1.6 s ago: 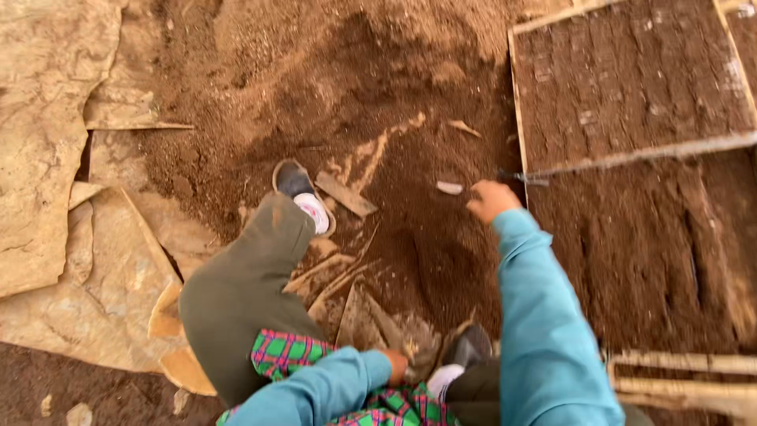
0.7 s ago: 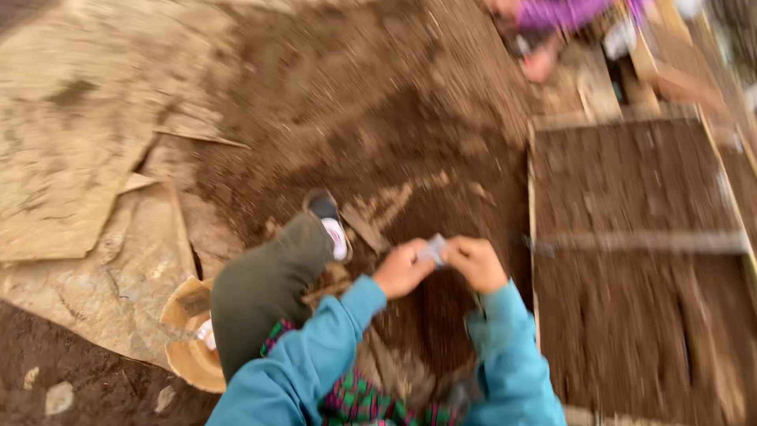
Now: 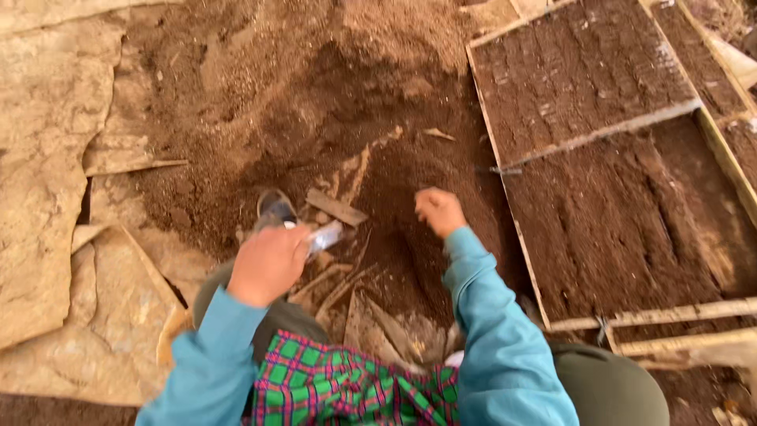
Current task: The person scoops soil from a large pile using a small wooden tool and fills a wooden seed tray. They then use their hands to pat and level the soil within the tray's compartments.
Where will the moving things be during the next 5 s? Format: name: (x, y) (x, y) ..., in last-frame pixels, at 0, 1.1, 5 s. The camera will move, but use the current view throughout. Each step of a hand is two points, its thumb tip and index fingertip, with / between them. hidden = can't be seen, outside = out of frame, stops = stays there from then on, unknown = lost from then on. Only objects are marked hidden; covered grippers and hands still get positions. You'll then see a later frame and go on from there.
flat wooden scraper: (336, 207) (399, 213) hidden
stack of small clear plastic bags: (323, 238) (326, 234) (316, 259)
left hand: (301, 241)/(305, 250) (307, 238)/(311, 243) (306, 281)/(311, 271)
right hand: (418, 201)/(416, 204) (393, 234)/(397, 229) (339, 212)/(338, 213)

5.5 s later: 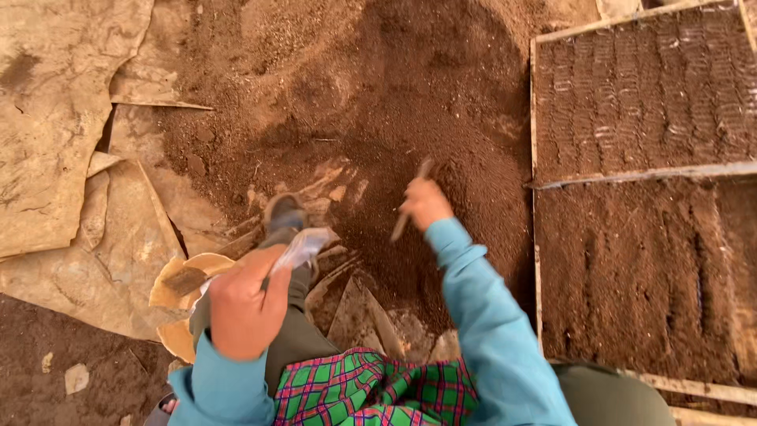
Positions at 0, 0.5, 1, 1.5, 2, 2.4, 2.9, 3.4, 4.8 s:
flat wooden scraper: (412, 201) (410, 223) (409, 244) (406, 228) (404, 212) (377, 153) stops
stack of small clear plastic bags: (302, 248) (298, 221) (341, 233) (343, 227) (369, 221) (463, 253) (530, 247) (477, 206) (471, 175)
left hand: (286, 265)/(291, 252) (285, 224)/(291, 222) (331, 245)/(334, 229) (336, 237)/(336, 226) (355, 230)/(358, 223) (467, 258)/(468, 255) (534, 249)/(524, 246) (476, 196)/(473, 208) (472, 168)/(468, 170)
right hand: (404, 204)/(408, 204) (390, 240)/(390, 233) (427, 266)/(424, 248) (471, 250)/(477, 243) (416, 235)/(418, 222) (488, 243)/(479, 241) (561, 241)/(561, 235) (471, 212)/(475, 223) (489, 140)/(493, 139)

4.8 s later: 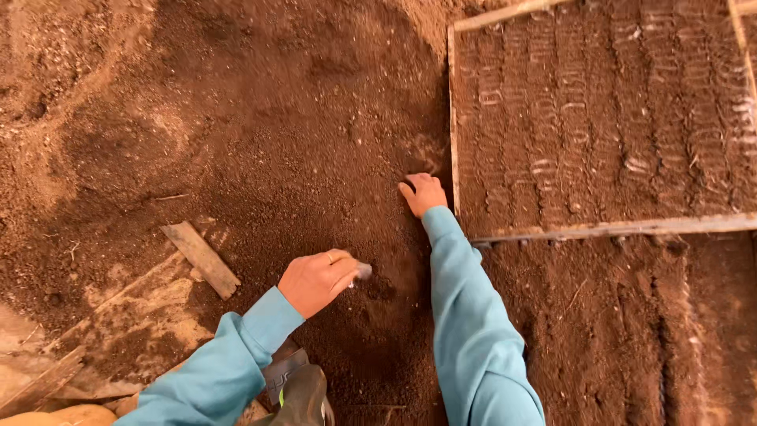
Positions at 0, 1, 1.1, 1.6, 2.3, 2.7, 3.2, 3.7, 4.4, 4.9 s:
small plastic seedling bag: hidden hidden hidden hidden (430, 310) (421, 307) (404, 343) (403, 339) outside outside
left hand: (358, 272)/(354, 271) (406, 326)/(405, 322) (412, 324)/(412, 321) (422, 322)/(421, 321) (422, 326)/(424, 321) (415, 324)/(408, 322) (405, 358)/(404, 324) (410, 355)/(404, 328) (353, 280)/(366, 250) (349, 263)/(344, 262)
right hand: (401, 184)/(409, 177) (468, 255)/(444, 252) (454, 243)/(428, 248) (444, 254)/(431, 264) (448, 262)/(445, 265) (463, 290)/(447, 276) (402, 358)/(412, 342) (422, 301)/(418, 299) outside outside

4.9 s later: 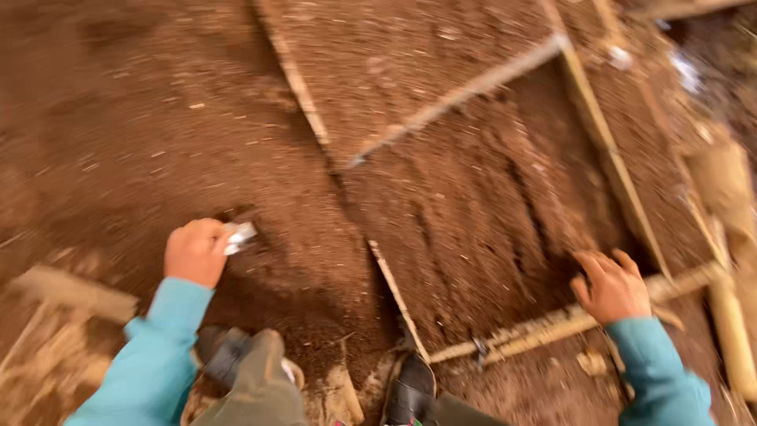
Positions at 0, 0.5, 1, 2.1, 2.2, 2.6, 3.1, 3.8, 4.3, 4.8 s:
stack of small clear plastic bags: (239, 237) (233, 242) (225, 247) (225, 247) (225, 247) (225, 247) (225, 247) (232, 241) (233, 242) (222, 246)
small plastic seedling bag: hidden (266, 242) (307, 261) (319, 249) (318, 253) (311, 271) (314, 280) (592, 247) (587, 273) (587, 273)
left hand: (228, 233)/(224, 234) (269, 244)/(272, 243) (311, 253)/(313, 252) (315, 264)/(322, 256) (319, 263)/(319, 258) (333, 296)/(325, 258) (325, 289)/(313, 265) (220, 257)/(214, 221) (211, 236)/(215, 243) (306, 294)/(302, 294)
right hand: (581, 280)/(576, 253) (256, 174)/(260, 170) (299, 185)/(307, 190) (303, 201)/(304, 197) (301, 193)/(296, 196) (335, 274)/(320, 243) (317, 244)/(316, 240) (606, 235)/(580, 227) (520, 282)/(516, 258) (305, 259)/(300, 244)

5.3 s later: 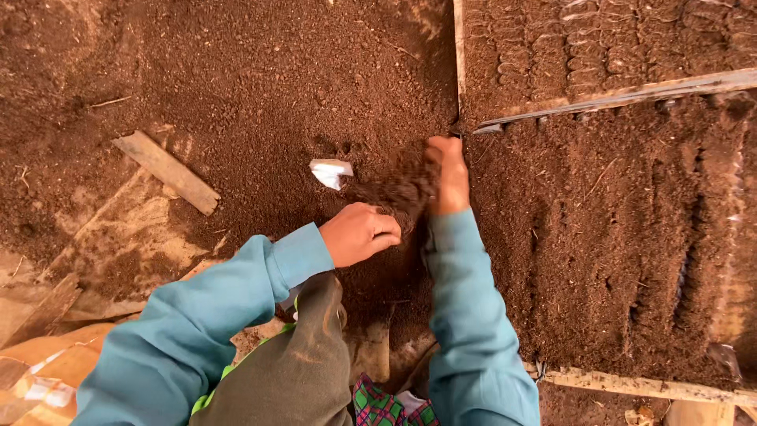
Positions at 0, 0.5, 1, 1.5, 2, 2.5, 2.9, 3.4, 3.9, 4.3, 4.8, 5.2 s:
stack of small clear plastic bags: (330, 173) (330, 173) (330, 173) (330, 173) (330, 173) (330, 173) (330, 173) (324, 166) (345, 168) (330, 172) stops
small plastic seedling bag: (400, 230) (403, 229) (415, 225) (412, 231) (398, 260) (397, 243) (416, 240) (735, 340) (732, 354) stops
small plastic seedling bag: hidden hidden hidden hidden hidden hidden hidden hidden hidden (353, 218) (359, 264) (388, 252)
left hand: (400, 236)/(401, 241) (403, 235)/(404, 235) (411, 234)/(409, 228) (405, 245)/(403, 237) (405, 293)/(412, 251) (417, 253)/(410, 247) (394, 259)/(404, 216) (312, 169)/(316, 148) (315, 151)/(322, 168) (330, 208)/(344, 211) (351, 249)/(365, 250) (402, 264)/(387, 268)
right hand: (450, 134)/(421, 133) (422, 149)/(408, 164) (444, 167)/(427, 182) (425, 155)/(425, 153) (411, 265)/(415, 229) (397, 236)/(405, 238) (404, 256)/(425, 217) (715, 351)/(731, 314) (537, 363)/(543, 316) (381, 401)/(377, 403) (437, 266)/(458, 249) (457, 189)/(446, 175)

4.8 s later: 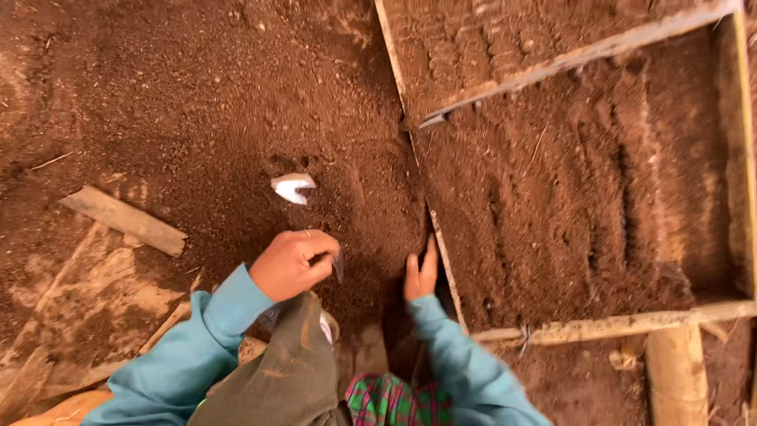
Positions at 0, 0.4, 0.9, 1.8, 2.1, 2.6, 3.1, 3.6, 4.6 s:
small plastic seedling bag: (338, 264) (364, 248) (394, 228) (377, 253) (372, 237) (387, 237) (682, 253) (683, 264) (683, 264)
left hand: (328, 253)/(342, 252) (380, 259)/(367, 266) (389, 241)/(384, 242) (385, 277)/(381, 243) (373, 251)/(363, 246) (380, 250)/(380, 206) (287, 195)/(280, 175) (272, 172)/(267, 178) (373, 228)/(376, 230)
right hand: (414, 255)/(430, 236) (416, 178)/(404, 168) (402, 166)/(395, 166) (387, 256)/(380, 233) (354, 245)/(365, 241) (377, 254)/(390, 207) (673, 260)/(659, 235) (538, 196)/(525, 186) (385, 138)/(373, 141)

